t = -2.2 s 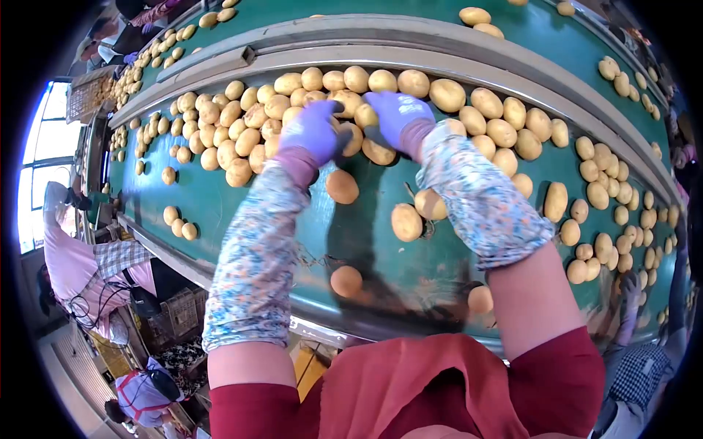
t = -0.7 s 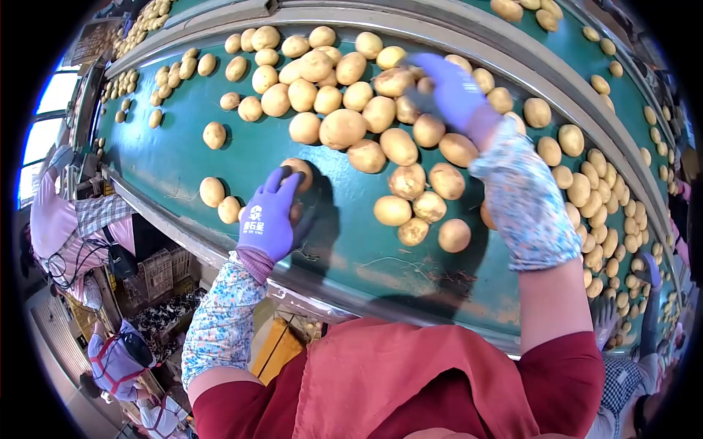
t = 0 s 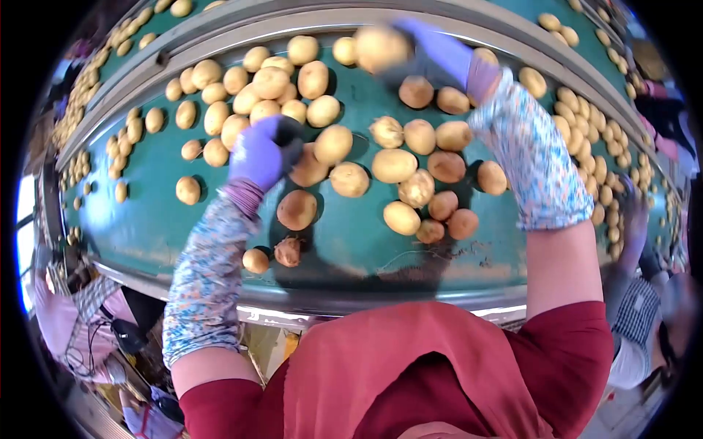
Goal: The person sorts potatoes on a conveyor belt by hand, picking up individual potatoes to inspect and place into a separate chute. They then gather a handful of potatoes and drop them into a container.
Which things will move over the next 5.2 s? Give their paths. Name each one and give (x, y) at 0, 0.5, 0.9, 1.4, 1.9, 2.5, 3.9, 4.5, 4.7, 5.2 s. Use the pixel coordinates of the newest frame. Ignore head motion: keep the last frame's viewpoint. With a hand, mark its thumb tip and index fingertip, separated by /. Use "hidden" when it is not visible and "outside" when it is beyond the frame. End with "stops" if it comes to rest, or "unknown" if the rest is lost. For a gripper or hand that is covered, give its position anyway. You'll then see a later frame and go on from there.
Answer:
smooth yellow potato: hidden (229, 116) (229, 116) (229, 116) outside hidden hidden hidden hidden hidden
large yellow potato: hidden hidden hidden (214, 140) (214, 140) (190, 74) hidden hidden hidden hidden
pair of small potatoes: hidden hidden hidden hidden hidden hidden hidden (119, 252) (123, 234) (123, 234)
left hand: (299, 143)/(295, 129) (299, 168)/(304, 134) (269, 106)/(262, 70) (204, 221)/(200, 196) (157, 231)/(156, 210) (124, 217)/(115, 197) (110, 258)/(108, 243) (104, 265)/(93, 245) (110, 261)/(101, 242) (83, 244)/(81, 237)
right hand: (387, 37)/(382, 29) (398, 189)/(382, 158) (318, 71)/(320, 48) (248, 35)/(247, 12) (192, 11)/(210, 4) (170, 77)/(181, 60) (95, 221)/(92, 207) (95, 240)/(94, 227) (126, 240)/(129, 226) (109, 165)/(112, 151)

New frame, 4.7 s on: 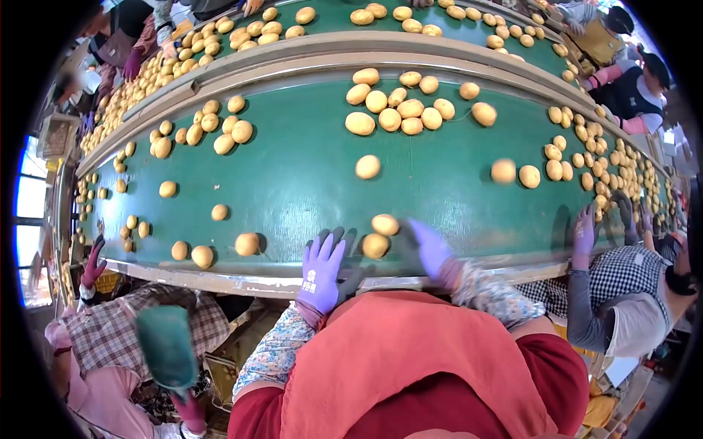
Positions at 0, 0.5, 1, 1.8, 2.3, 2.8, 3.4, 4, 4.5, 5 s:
pair of small potatoes: (380, 235) (380, 235) (380, 235) (236, 255) (192, 278) (170, 384) hidden hidden hidden hidden
large yellow potato: hidden hidden hidden (165, 153) (165, 153) (165, 153) (165, 153) (165, 153) (199, 75) hidden
left hand: (360, 272)/(352, 236) (233, 246)/(227, 232) (230, 254)/(223, 234) (161, 252)/(175, 236) (130, 301)/(138, 288) (164, 376)/(166, 376) (146, 253)/(139, 236) (141, 250)/(137, 235) (134, 247)/(131, 236) (130, 252)/(126, 242)
right hand: (400, 240)/(399, 224) (394, 135)/(398, 124) (393, 111)/(393, 94) (231, 245)/(221, 226) (195, 273)/(196, 263) (179, 277)/(178, 268) (165, 282)/(162, 270) (164, 180)/(165, 160) (199, 100)/(215, 89) (184, 150)/(185, 143)

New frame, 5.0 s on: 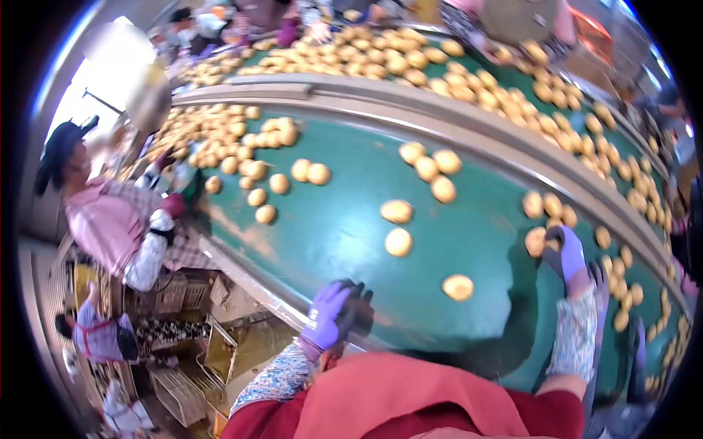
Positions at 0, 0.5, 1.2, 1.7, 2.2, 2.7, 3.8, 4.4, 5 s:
round blemished potato: hidden (307, 145) (307, 145) (307, 145) (307, 145) (289, 129) hidden hidden hidden
left hand: (356, 311)/(356, 289) (324, 302)/(323, 281) (305, 289)/(303, 263) (269, 262)/(266, 238) (249, 243)/(248, 223) (215, 214)/(213, 201) (220, 152)/(222, 142) (194, 157)/(203, 143) (147, 162)/(147, 160)
right hand: (547, 249)/(549, 238) (457, 162)/(466, 145) (375, 261)/(383, 239) (305, 275)/(306, 257) (240, 177)/(242, 161) (254, 140)/(258, 134) (224, 156)/(226, 147) (196, 148)/(204, 147) (191, 132)/(197, 129)

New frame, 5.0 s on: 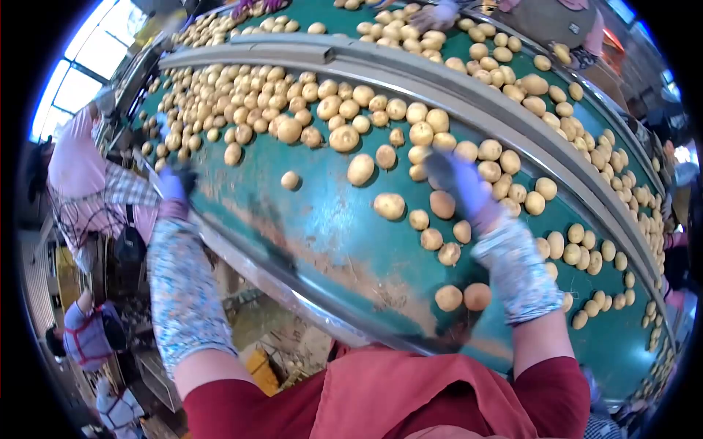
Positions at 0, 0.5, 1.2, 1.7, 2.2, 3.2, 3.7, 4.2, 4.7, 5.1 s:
round yellow potato: (344, 138) (344, 138) (343, 128) (378, 36) hidden hidden hidden hidden hidden hidden
round tan potato: hidden (286, 78) (286, 78) (286, 78) (274, 100) hidden hidden hidden hidden hidden
handful of rough potatoes: hidden hidden hidden hidden hidden hidden hidden hidden (147, 136) (153, 110)
left hand: (197, 168)/(191, 160) (370, 179)/(368, 154) (332, 116)/(334, 98) (277, 138)/(287, 116) (299, 104)/(304, 86) (190, 144)/(193, 130) (236, 92)/(243, 85) (161, 132)/(163, 126) (151, 128)/(161, 121) (156, 100)/(163, 96)
right hand: (435, 172)/(432, 159) (431, 119)/(446, 107) (342, 192)/(332, 175) (332, 73)/(342, 64) (307, 115)/(311, 111) (314, 70)/(329, 63) (260, 77)/(274, 65) (224, 128)/(237, 103) (223, 81)/(229, 76) (199, 84)/(208, 74)

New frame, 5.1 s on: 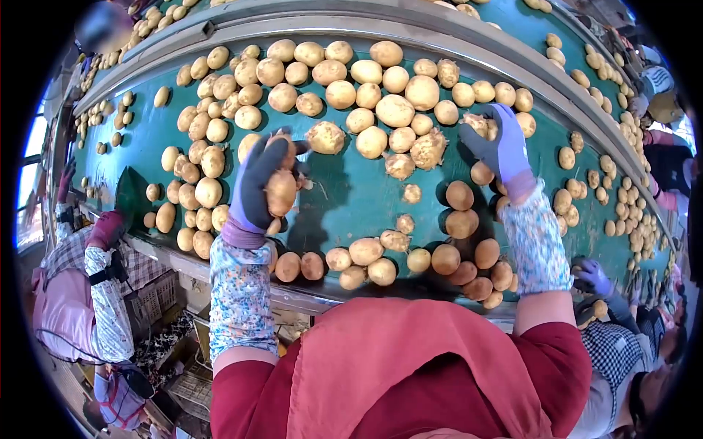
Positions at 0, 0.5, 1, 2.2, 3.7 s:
handful of rough potatoes: (280, 181) (309, 249) (240, 249) (160, 234) hidden
left hand: (288, 155)/(285, 141) (298, 232)/(317, 218) (215, 220)/(253, 221) (153, 187)/(171, 180) (110, 315)/(109, 308)
right hand: (461, 131)/(478, 114) (388, 181)/(386, 158) (288, 76)/(304, 53) (417, 71)/(421, 64) (114, 308)/(111, 300)

